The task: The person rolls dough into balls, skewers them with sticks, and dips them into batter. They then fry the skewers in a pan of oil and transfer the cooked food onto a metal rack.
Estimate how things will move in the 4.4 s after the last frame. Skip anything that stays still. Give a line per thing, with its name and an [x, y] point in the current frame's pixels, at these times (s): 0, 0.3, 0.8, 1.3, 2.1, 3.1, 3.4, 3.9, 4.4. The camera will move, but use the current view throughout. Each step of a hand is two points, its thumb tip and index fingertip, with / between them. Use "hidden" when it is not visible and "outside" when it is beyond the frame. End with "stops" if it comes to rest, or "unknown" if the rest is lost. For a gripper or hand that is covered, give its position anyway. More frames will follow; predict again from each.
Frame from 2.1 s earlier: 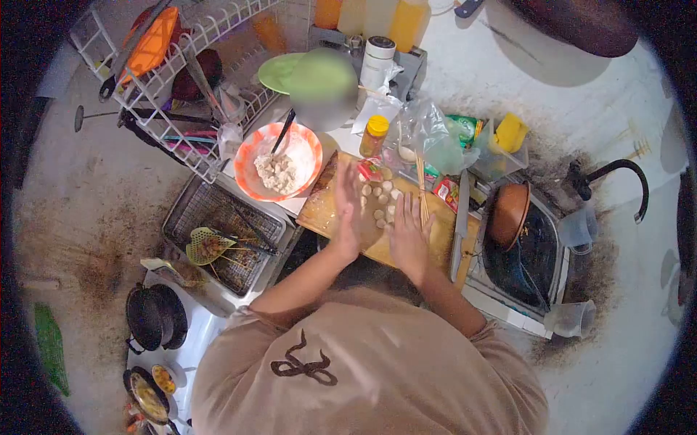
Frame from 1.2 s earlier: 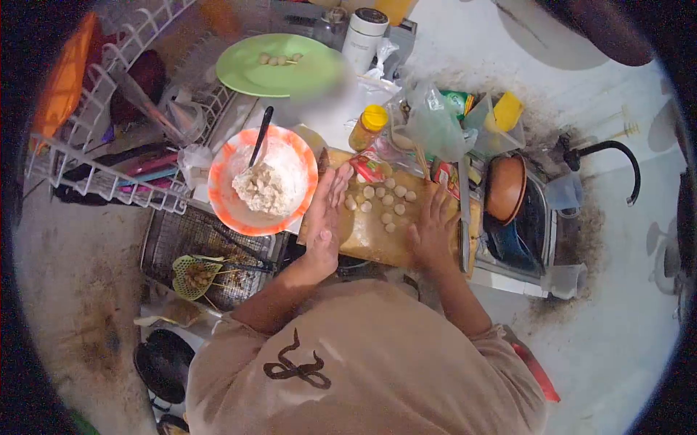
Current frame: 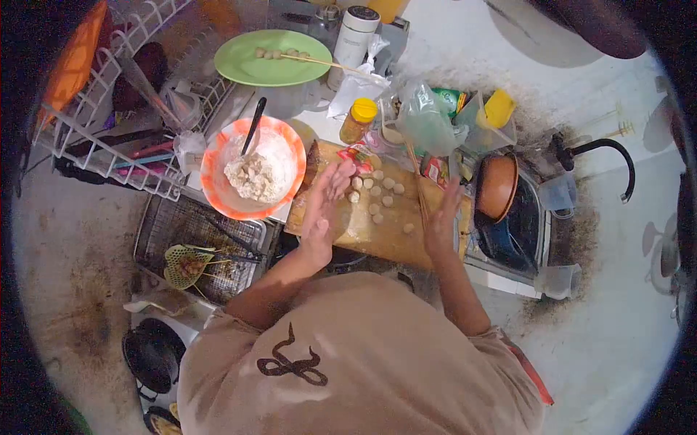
small dough ball: [408, 228] [412, 234] [416, 219] [402, 192] hidden hidden hidden hidden [401, 190]
small dough ball: hidden hidden hidden hidden hidden [255, 161] [265, 152] [288, 136] hidden
left hand: [324, 219]/[332, 159] [325, 232]/[330, 169] [318, 262]/[315, 196] [287, 273]/[283, 210] [172, 223]/[161, 211] [249, 175]/[244, 159] [251, 170]/[248, 159] [238, 168]/[237, 156] [248, 152]/[285, 121]
right hand: [416, 210]/[443, 180] [413, 243]/[415, 225] [414, 226]/[415, 214] [410, 206]/[409, 194] [241, 177]/[226, 170] [257, 165]/[254, 157] [260, 156]/[258, 156] [297, 134]/[288, 129] [306, 205]/[294, 189]

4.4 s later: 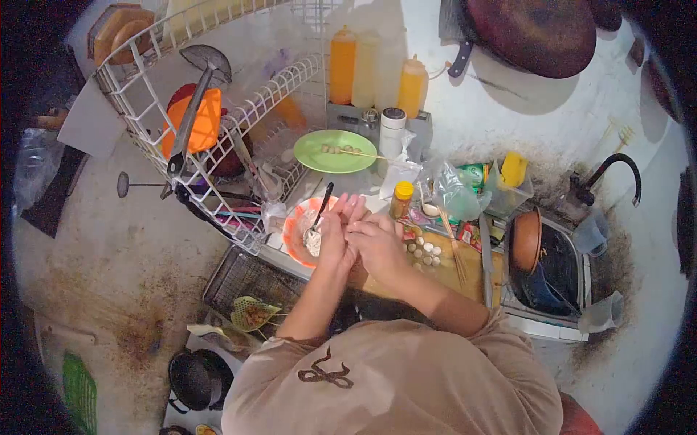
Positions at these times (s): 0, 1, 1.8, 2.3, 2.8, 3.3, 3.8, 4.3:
left hand: [324, 210]/[346, 195] [410, 252]/[442, 242] [429, 259]/[469, 244] [434, 276]/[460, 255] [442, 275]/[451, 251] [379, 267]/[374, 227] [356, 253]/[366, 216] [360, 250]/[370, 218]
right hand: [359, 246]/[352, 235] [412, 290]/[421, 233] [473, 270]/[486, 222] [473, 295]/[478, 259] [461, 279]/[471, 249] [419, 290]/[427, 255] [425, 286]/[437, 258] [426, 268]/[443, 241]

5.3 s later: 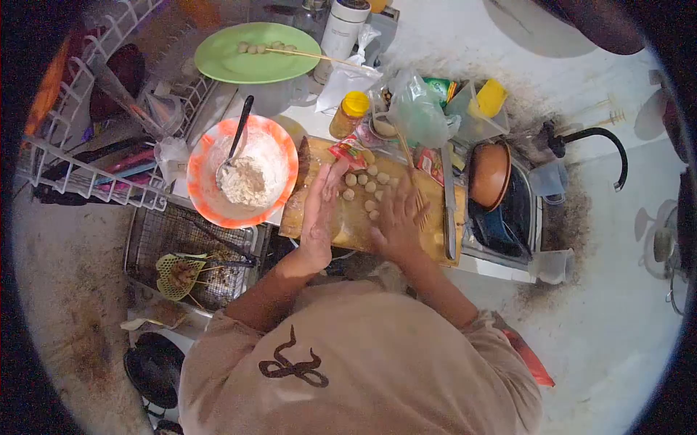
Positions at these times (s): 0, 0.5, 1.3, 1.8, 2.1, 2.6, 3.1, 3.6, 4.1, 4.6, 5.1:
small dough ball: hidden [410, 212] [415, 206] hidden hidden hidden hidden hidden [397, 197] stops
small dough ball: hidden hidden hidden hidden hidden hidden [260, 150] [295, 127] [313, 163] [331, 201] [350, 238]
left hand: [315, 226]/[325, 157] [321, 228]/[324, 161] [315, 272]/[290, 188] [216, 274]/[222, 269] [192, 297]/[189, 292] [211, 228]/[186, 201] [247, 176]/[240, 157] [238, 166]/[231, 135] [218, 172]/[269, 131] [249, 200]/[328, 150] [294, 214]/[355, 167]
right hand: [368, 227]/[387, 186] [442, 190]/[467, 168] [407, 209]/[410, 196] [376, 170]/[362, 164] [248, 200]/[253, 183] [245, 169]/[238, 156] [258, 155]/[260, 151] [302, 126]/[295, 126] [292, 196]/[324, 121] [321, 304]/[308, 240] [403, 268]/[411, 231]

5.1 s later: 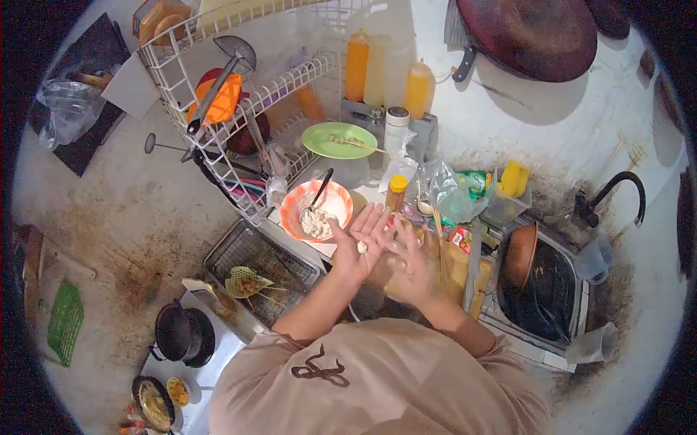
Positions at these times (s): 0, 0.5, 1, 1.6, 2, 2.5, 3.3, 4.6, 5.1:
small dough ball: [362, 247] [398, 260] [436, 274] hidden hidden hidden hidden hidden hidden
black kitchen tongs: [291, 284] [291, 284] [291, 284] [291, 284] [291, 284] [291, 284] [291, 284] [291, 284] [278, 294]
left hand: [330, 218]/[372, 204] [378, 238]/[418, 222] [414, 251]/[424, 224] [369, 234]/[377, 218] [352, 234]/[364, 201] [351, 229]/[369, 198] [397, 281]/[406, 277] [290, 387]/[287, 386] outside
right hand: [385, 264]/[388, 232] [404, 270]/[417, 231] [448, 250]/[448, 235] [411, 270]/[428, 248] [400, 270]/[423, 245] [428, 268]/[453, 254] [434, 281]/[436, 269] [272, 289]/[277, 292] [276, 301]/[285, 276]

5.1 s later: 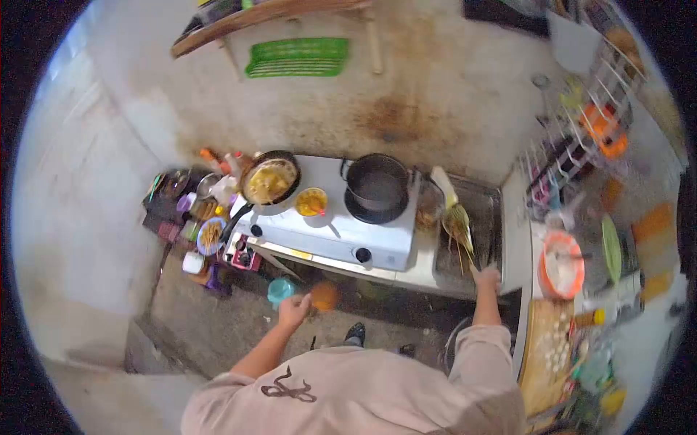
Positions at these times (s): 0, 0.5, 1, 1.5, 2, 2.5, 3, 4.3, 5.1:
black kitchen tongs: [475, 264] [498, 247] [284, 201] [251, 187] [251, 185] [266, 183] [252, 186] [259, 182] [251, 187]
left hand: [308, 295]/[303, 304] [302, 305]/[292, 292] [245, 316]/[237, 313] [231, 326]/[228, 325] [227, 319]/[224, 318] [227, 320]/[225, 319] [228, 319]/[224, 318] [230, 326]/[228, 326] [231, 333]/[229, 333]
right hand: [472, 268]/[494, 264] [486, 272]/[496, 268] [299, 221]/[306, 205] [255, 197]/[266, 190] [260, 199]/[266, 186] [270, 189]/[286, 188] [254, 195]/[268, 189] [265, 191]/[272, 186] [254, 194]/[269, 193]

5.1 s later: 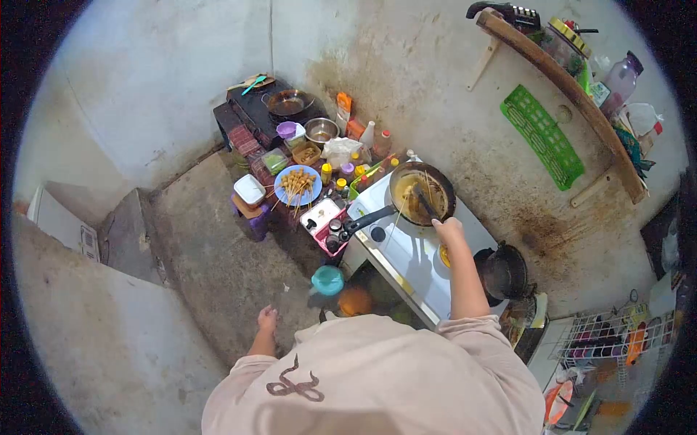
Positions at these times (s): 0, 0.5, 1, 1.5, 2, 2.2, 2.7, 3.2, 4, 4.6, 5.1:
black kitchen tongs: [427, 208] [411, 205] [422, 210] [427, 212] [418, 209] [420, 204] [420, 206] [423, 215] [426, 208] stops
right hand: [433, 221]/[443, 230] [417, 219]/[430, 224] [426, 225]/[439, 228] [428, 229]/[441, 233] [423, 226]/[433, 229] [423, 222]/[435, 224] [425, 219]/[438, 223] [423, 231]/[435, 233] [427, 222]/[438, 229] stops

